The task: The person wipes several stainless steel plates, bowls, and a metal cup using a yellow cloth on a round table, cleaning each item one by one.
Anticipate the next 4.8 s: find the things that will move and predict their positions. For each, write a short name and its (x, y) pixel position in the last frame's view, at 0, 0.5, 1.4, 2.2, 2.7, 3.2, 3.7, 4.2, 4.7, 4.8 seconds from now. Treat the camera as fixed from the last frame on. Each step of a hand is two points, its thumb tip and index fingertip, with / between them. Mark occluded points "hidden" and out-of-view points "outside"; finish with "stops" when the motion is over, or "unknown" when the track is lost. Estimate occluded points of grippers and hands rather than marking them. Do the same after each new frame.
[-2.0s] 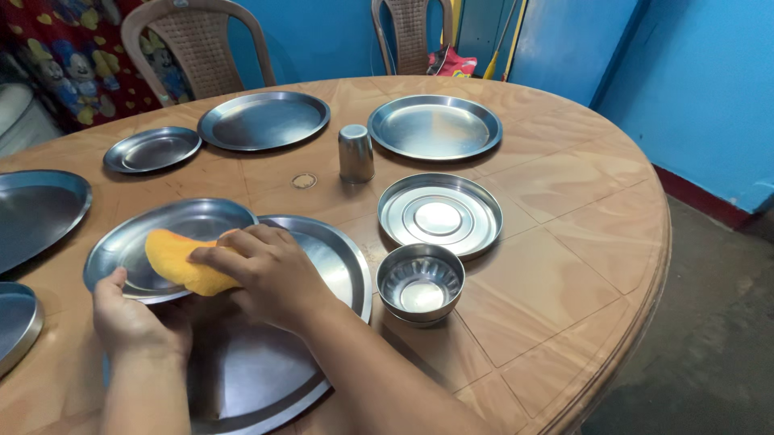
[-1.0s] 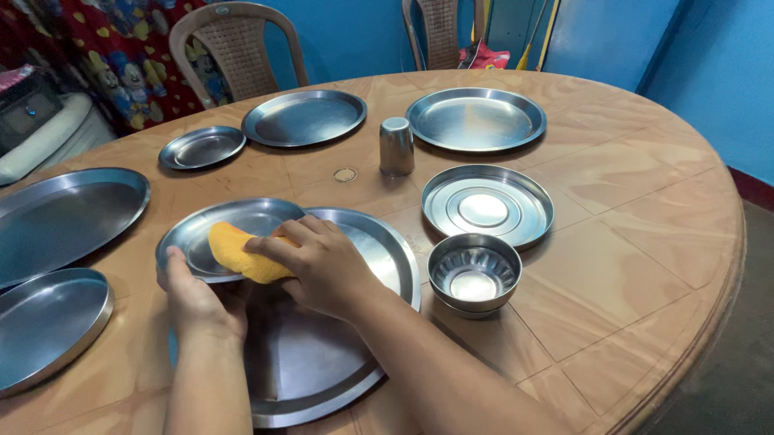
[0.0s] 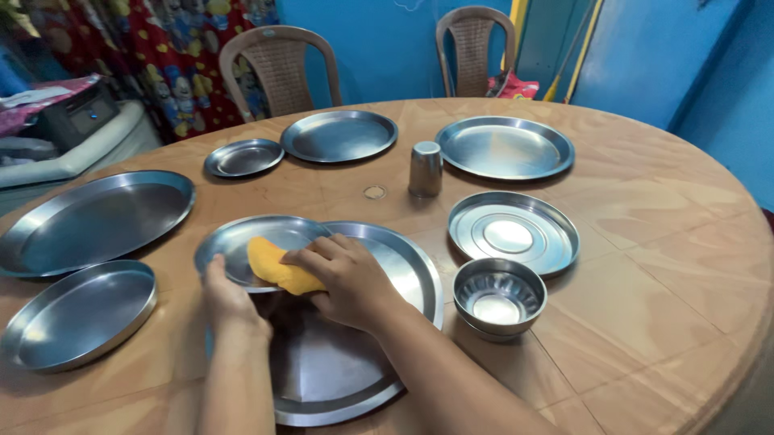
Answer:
small steel plate: (264, 251) (272, 240) (276, 247) (265, 231) (266, 238) (269, 245) (261, 239) (263, 222) (271, 235) (298, 230)
yellow cloth: (281, 267) (278, 262) (282, 261) (282, 252) (290, 258) (280, 257) (286, 248) (340, 252) (296, 214) (272, 221)
left hand: (209, 253)/(234, 242) (249, 243)/(272, 235) (191, 257)/(266, 238) (235, 229)/(281, 232) (236, 231)/(278, 234) (220, 240)/(255, 238) (193, 240)/(266, 242) (183, 240)/(201, 233) (222, 221)/(238, 221) (221, 223)/(246, 227)
right hand: (316, 292)/(283, 257) (305, 291)/(280, 251) (312, 289)/(288, 251) (305, 284)/(287, 243) (310, 290)/(292, 246) (316, 284)/(288, 250) (314, 278)/(292, 240) (330, 215)/(327, 201) (282, 263)/(302, 205) (264, 288)/(276, 221)

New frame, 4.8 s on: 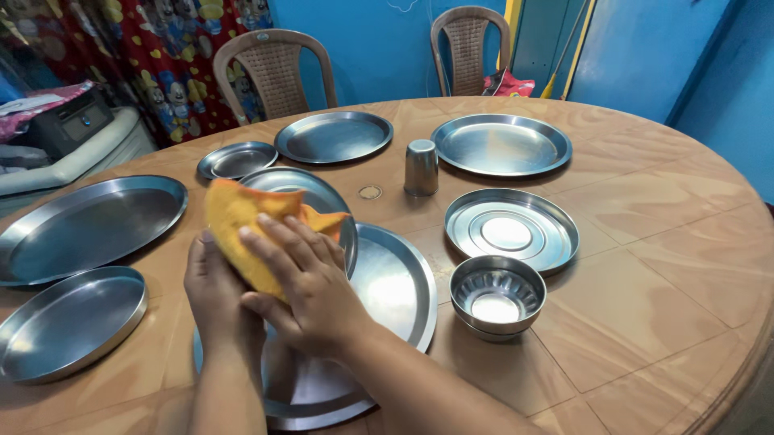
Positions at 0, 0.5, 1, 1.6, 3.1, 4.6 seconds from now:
small steel plate: (288, 236) (290, 247) (298, 246) (288, 255) (258, 245) (285, 243)
yellow cloth: (260, 227) (267, 220) (278, 217) (290, 208) (271, 227) (303, 187)
left hand: (208, 231)/(234, 234) (211, 237)/(260, 246) (225, 237)/(271, 241) (237, 229)/(270, 252) (174, 239)/(211, 232) (242, 223)/(268, 249)
right hand: (253, 296)/(264, 227) (267, 281)/(253, 236) (276, 274)/(267, 228) (280, 259)/(284, 209) (262, 280)/(262, 221) (296, 241)/(299, 186)

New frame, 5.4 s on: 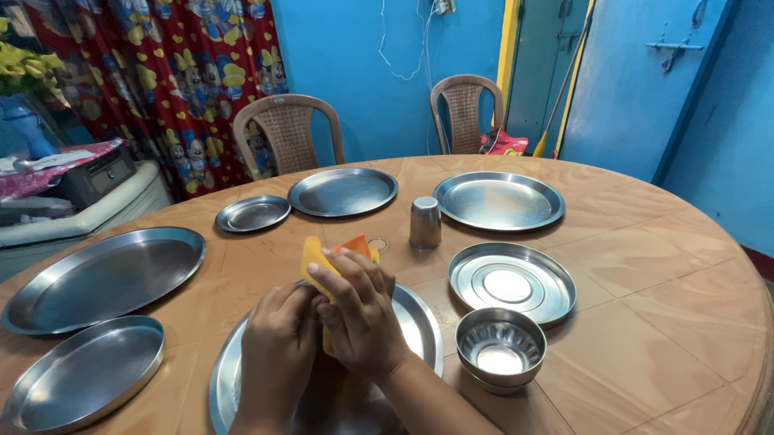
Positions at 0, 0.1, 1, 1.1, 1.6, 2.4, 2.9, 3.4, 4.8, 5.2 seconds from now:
small steel plate: (312, 320) (310, 321) (282, 310) (288, 311) (288, 306) (286, 305) (284, 289) (274, 292) (278, 284) (282, 287)
yellow cloth: (329, 268) (330, 281) (329, 338) (333, 342) (335, 340) (329, 339) (316, 311) (307, 316) (303, 315) (308, 308)
left hand: (314, 303)/(311, 290) (317, 304)/(316, 291) (265, 292)/(271, 303) (269, 293)/(275, 304) (259, 289)/(261, 294) (310, 299)/(293, 296) (252, 287)/(225, 283) (235, 298)/(252, 288) (272, 295)/(276, 286) (248, 290)/(262, 289)
right hand: (320, 301)/(314, 264) (321, 300)/(326, 265) (309, 307)/(322, 283) (310, 312)/(325, 285) (316, 304)/(328, 283) (313, 306)/(324, 282) (318, 314)/(321, 285) (310, 333)/(298, 305) (315, 332)/(302, 298) (319, 327)/(305, 294)

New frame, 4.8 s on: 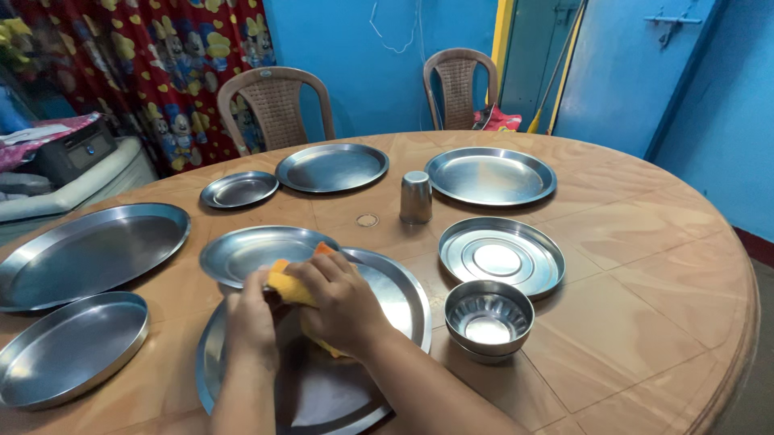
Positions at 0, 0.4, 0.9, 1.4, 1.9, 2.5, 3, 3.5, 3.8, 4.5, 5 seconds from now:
left hand: (263, 267)/(267, 258) (238, 261)/(253, 261) (206, 271)/(257, 257) (215, 267)/(249, 259) (241, 263)/(238, 259) (243, 267)/(245, 255) (257, 268)/(243, 262) (270, 265)/(263, 257) (233, 263)/(241, 251) (242, 259)/(245, 247) (264, 264)/(258, 257)

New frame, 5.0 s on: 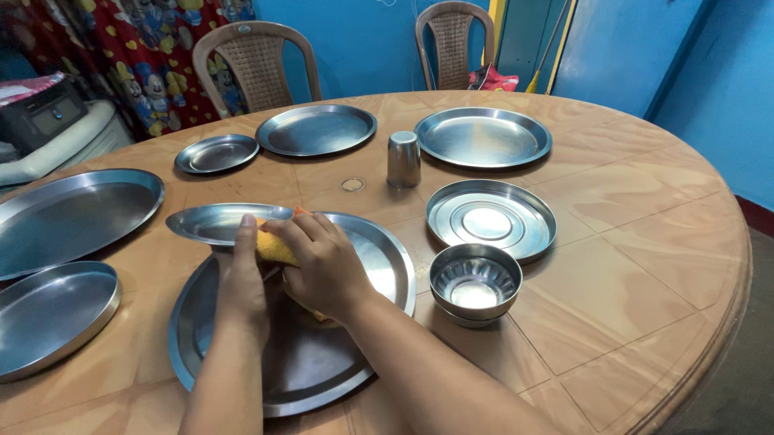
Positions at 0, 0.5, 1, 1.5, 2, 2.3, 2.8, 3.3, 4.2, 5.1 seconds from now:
small steel plate: (235, 225) (234, 232) (229, 234) (230, 228) (237, 225) (246, 237) (233, 237) (238, 221) (234, 235) (221, 226)
yellow cloth: (276, 248) (268, 251) (264, 255) (267, 254) (265, 254) (272, 254) (271, 252) (271, 251) (278, 259) (283, 277)
left hand: (238, 225)/(234, 219) (187, 228)/(243, 223) (149, 246)/(207, 223) (186, 231)/(218, 221) (227, 219)/(259, 212) (154, 253)/(226, 232) (160, 242)/(239, 228) (222, 221)/(267, 214) (173, 233)/(238, 224) (210, 223)/(194, 206)
right hand: (291, 262)/(270, 222) (284, 274)/(262, 235) (283, 278)/(260, 240) (277, 273)/(259, 233) (281, 267)/(263, 230) (279, 270)/(264, 234) (270, 271)/(265, 234) (283, 265)/(272, 227) (277, 273)/(268, 230) (264, 259)/(273, 225)

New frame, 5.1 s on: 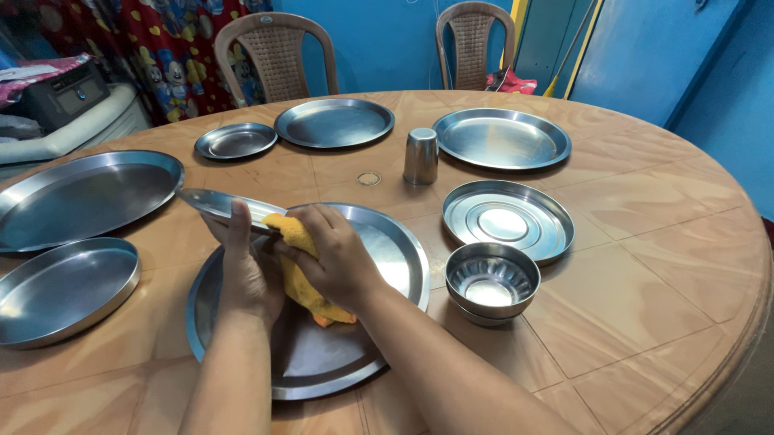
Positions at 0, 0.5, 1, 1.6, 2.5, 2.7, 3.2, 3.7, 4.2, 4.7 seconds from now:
small steel plate: (242, 211) (249, 224) (247, 226) (247, 219) (248, 199) (248, 205) (247, 211) (255, 219) (251, 229) (246, 230)
yellow cloth: (300, 266) (294, 252) (294, 251) (304, 264) (302, 256) (298, 254) (304, 258) stops
left hand: (233, 208)/(214, 191) (164, 225)/(244, 209) (162, 229)/(240, 207) (173, 223)/(247, 208) (247, 209)/(290, 203) (248, 203)/(279, 200) (268, 210)/(268, 199) (211, 207)/(273, 209) (186, 219)/(261, 217) (185, 210)/(262, 217)
right hand: (282, 247)/(293, 214) (287, 262)/(285, 223) (284, 261)/(289, 222) (279, 256)/(291, 218) (301, 250)/(299, 210) (291, 258)/(291, 218) (299, 249)/(295, 212) (282, 252)/(293, 220) stops

